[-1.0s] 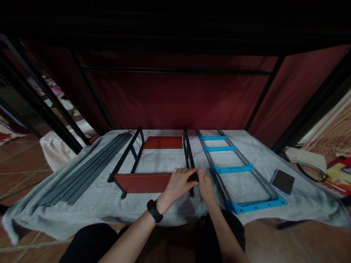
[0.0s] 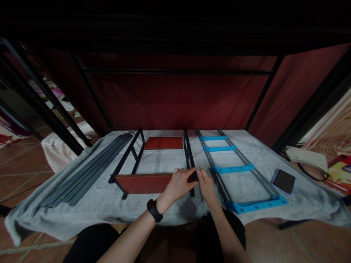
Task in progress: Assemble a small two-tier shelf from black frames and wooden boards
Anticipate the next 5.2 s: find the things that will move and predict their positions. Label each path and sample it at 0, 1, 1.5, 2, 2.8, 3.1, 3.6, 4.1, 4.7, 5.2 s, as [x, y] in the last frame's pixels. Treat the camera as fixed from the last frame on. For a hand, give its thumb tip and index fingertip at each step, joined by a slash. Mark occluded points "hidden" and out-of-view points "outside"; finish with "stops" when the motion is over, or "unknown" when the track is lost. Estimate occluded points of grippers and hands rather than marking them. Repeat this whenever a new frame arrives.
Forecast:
black-framed shelf with wooden base: [154, 176] [153, 176] [153, 176] [153, 176] [153, 176] [153, 176] [154, 176] [155, 176] [164, 178] [155, 177]
left hand: [198, 184]/[198, 169] [198, 184]/[198, 169] [197, 184]/[197, 168] [198, 184]/[197, 168] [197, 184]/[196, 167] [197, 184]/[196, 167] [198, 184]/[196, 168] [200, 185]/[197, 169] [135, 172]/[138, 165] [112, 178]/[113, 178]

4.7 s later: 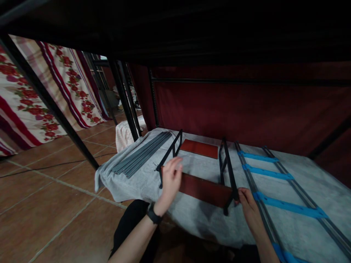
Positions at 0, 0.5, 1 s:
black-framed shelf with wooden base: [199, 181] [192, 177] [192, 177]
left hand: [180, 168]/[183, 162] [159, 165]/[158, 166] [160, 164]/[158, 165]

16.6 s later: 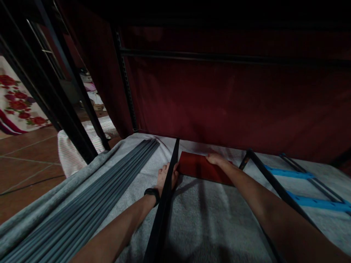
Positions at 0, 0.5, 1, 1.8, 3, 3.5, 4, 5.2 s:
black-framed shelf with wooden base: [217, 226] [219, 231] [220, 238] [216, 241] outside outside outside outside
reddish-brown wooden board: [204, 168] [209, 165] [208, 166] [211, 166] [230, 164] [291, 136] outside [347, 185]
right hand: [205, 157]/[207, 157] [208, 151]/[209, 149] [214, 158]/[211, 155] [235, 153]/[233, 144] [282, 157]/[279, 160] outside unknown

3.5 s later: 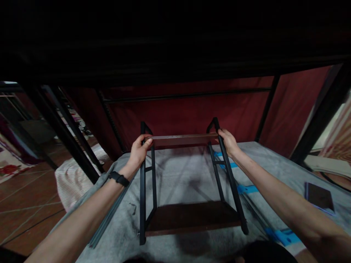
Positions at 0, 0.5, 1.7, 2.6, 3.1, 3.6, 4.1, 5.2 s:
black-framed shelf with wooden base: [188, 197] [186, 185] [182, 184] [185, 185] [181, 186] stops
reddish-brown wooden board: [184, 140] [182, 144] [178, 151] [182, 152] [178, 153] stops
left hand: [153, 140]/[152, 137] [146, 154]/[147, 149] [140, 170]/[137, 158] [142, 170]/[137, 160] [136, 168]/[140, 159] [139, 165]/[139, 160] stops
right hand: [217, 131]/[217, 132] [232, 139]/[227, 132] [224, 150]/[220, 145] [223, 156]/[222, 147] [232, 153]/[222, 145] [230, 150]/[217, 146] [217, 158]/[231, 141] [223, 157]/[220, 147]

